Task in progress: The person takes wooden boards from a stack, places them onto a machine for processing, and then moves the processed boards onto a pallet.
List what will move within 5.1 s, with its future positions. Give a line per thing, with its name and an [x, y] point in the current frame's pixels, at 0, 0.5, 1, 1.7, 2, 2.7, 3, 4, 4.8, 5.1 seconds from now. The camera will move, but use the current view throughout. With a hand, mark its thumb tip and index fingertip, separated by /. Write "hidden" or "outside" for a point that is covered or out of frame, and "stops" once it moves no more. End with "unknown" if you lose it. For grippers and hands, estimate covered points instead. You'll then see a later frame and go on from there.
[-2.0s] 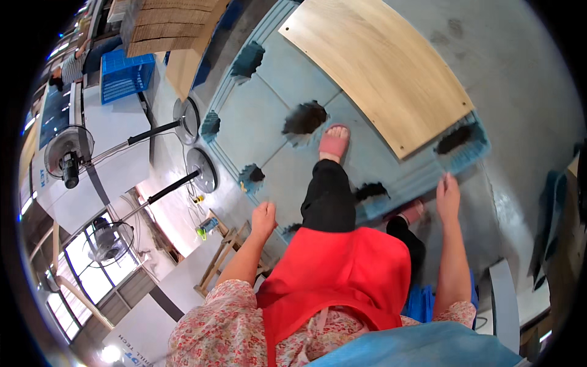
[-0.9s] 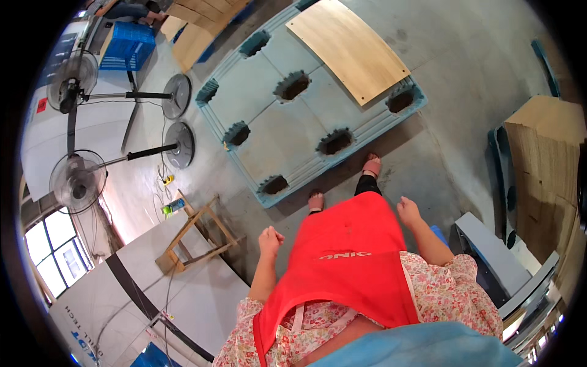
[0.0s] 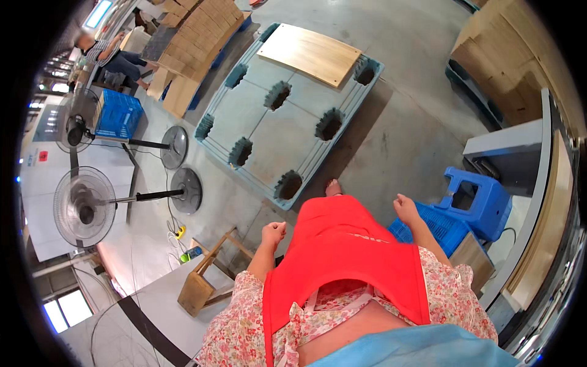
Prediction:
left hand: [285, 223]/[285, 227] [274, 237]/[276, 246] [266, 248]/[264, 252] [261, 246]/[259, 249] [260, 250]/[257, 248] [249, 254]/[252, 263] [251, 249]/[253, 256] [255, 244]/[255, 252] stops
right hand: [395, 202]/[397, 195] [391, 246]/[394, 240] [381, 242]/[384, 240] [376, 234]/[380, 234] [374, 234]/[378, 234] [371, 245]/[376, 237] [367, 250]/[371, 245] [364, 255]/[369, 250] stops

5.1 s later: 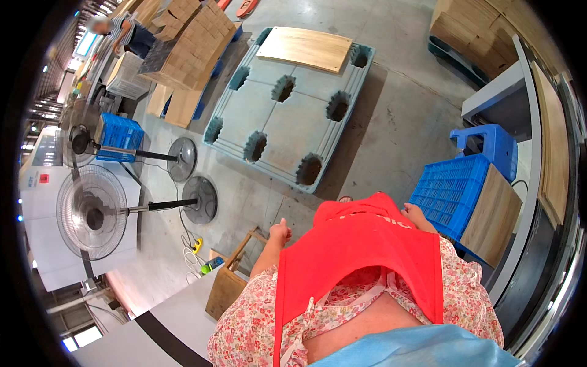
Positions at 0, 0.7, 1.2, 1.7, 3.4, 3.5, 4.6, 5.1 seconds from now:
light wooden board with drilled holes: hidden hidden hidden outside outside outside [469, 347] [467, 344]
left hand: [288, 221]/[289, 230] [297, 168]/[295, 185] [345, 166]/[339, 178] [391, 205]/[384, 209] [471, 289]/[465, 290] [472, 291]/[466, 291] [495, 286]/[491, 285] [497, 284]/[492, 282]
right hand: [400, 211]/[403, 207] [399, 239]/[401, 235] [461, 272]/[466, 268] [489, 312]/[493, 312] outside outside outside outside

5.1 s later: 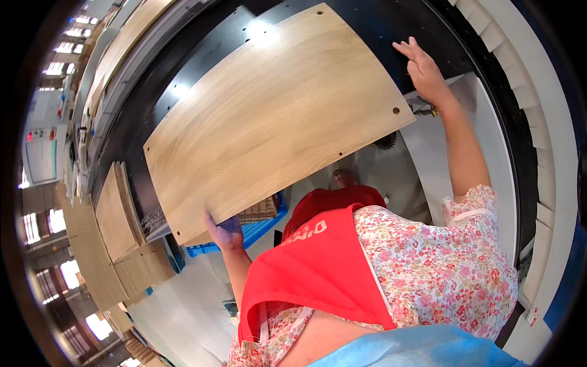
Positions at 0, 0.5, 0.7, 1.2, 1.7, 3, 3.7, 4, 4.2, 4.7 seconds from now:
light wooden board with drilled holes: [271, 119] [273, 121] [272, 122] [270, 126] [248, 159] [240, 158] [201, 176] [195, 185] [198, 179] [155, 161]
left hand: [203, 212]/[210, 196] [203, 211]/[209, 195] [204, 211]/[211, 195] [204, 211]/[210, 195] [215, 203]/[223, 187] [199, 207]/[208, 193] [225, 209]/[231, 196] [226, 210]/[231, 197] [229, 209]/[233, 196] [150, 220]/[152, 205]
right hand: [413, 60]/[402, 43] [428, 75]/[424, 65] [415, 71]/[409, 58] [422, 82]/[426, 70] [383, 127]/[384, 113] [367, 137]/[370, 135] [373, 145]/[361, 129] [369, 129]/[358, 118] [369, 130]/[359, 119] [327, 127]/[320, 116]

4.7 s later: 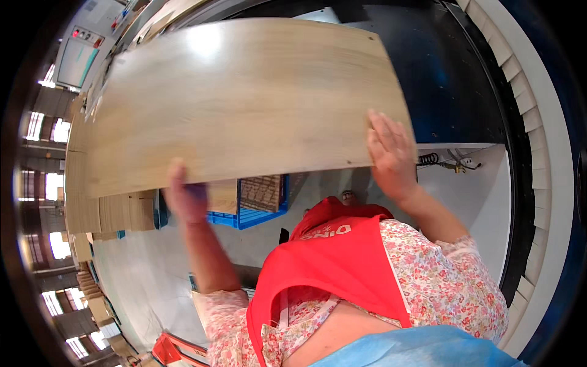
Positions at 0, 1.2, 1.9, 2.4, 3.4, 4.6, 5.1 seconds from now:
light wooden board with drilled holes: [243, 101] [131, 276] [200, 331] [194, 305] [206, 313] stops
left hand: [174, 163]/[180, 151] [116, 352]/[105, 340] [207, 354]/[207, 349] [214, 325]/[218, 323] [232, 325]/[233, 324] [234, 331]/[239, 330] [251, 331]/[255, 331]
right hand: [373, 144]/[371, 132] [229, 249]/[206, 238] [216, 262]/[225, 262] [191, 253]/[195, 251] [208, 287]/[209, 284] [213, 296]/[214, 290] [199, 256]/[193, 248]

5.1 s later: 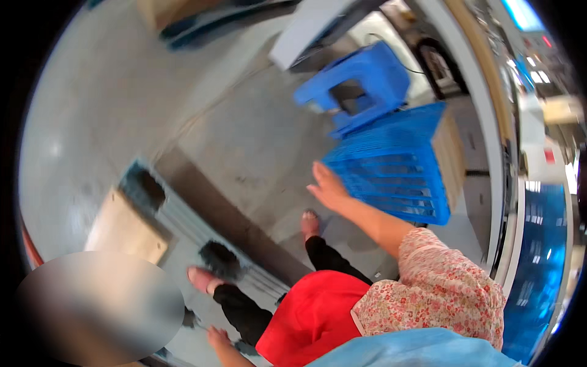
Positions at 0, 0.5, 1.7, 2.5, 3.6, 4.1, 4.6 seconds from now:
plain light wooden board: [477, 64] [465, 42] [484, 131] [492, 187] [492, 185] [494, 160] [495, 170]
left hand: [209, 324]/[211, 324] [255, 261]/[243, 253] [501, 136]/[496, 130] [495, 204]/[502, 193] [500, 189]/[505, 181] [502, 188]/[504, 179] [500, 188]/[504, 176]
right hand: [312, 186]/[317, 165] [494, 129]/[503, 125] [501, 221]/[503, 218] [497, 226]/[497, 226] [499, 225]/[500, 228] unknown

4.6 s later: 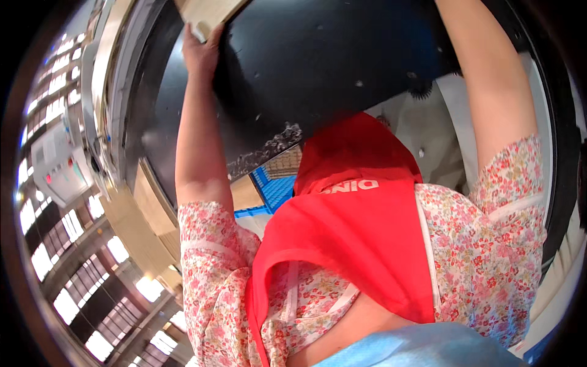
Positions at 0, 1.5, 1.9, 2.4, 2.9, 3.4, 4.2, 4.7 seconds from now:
left hand: [218, 29]/[188, 27] [391, 245]/[395, 243] [373, 253]/[375, 250] [382, 249]/[385, 245] [384, 246]/[387, 242] stops
right hand: outside [216, 154]/[194, 147] [215, 158]/[192, 151] [215, 156]/[193, 149] [212, 148]/[190, 144] [210, 133]/[191, 126] [214, 126]/[193, 120] [213, 142]/[193, 139]

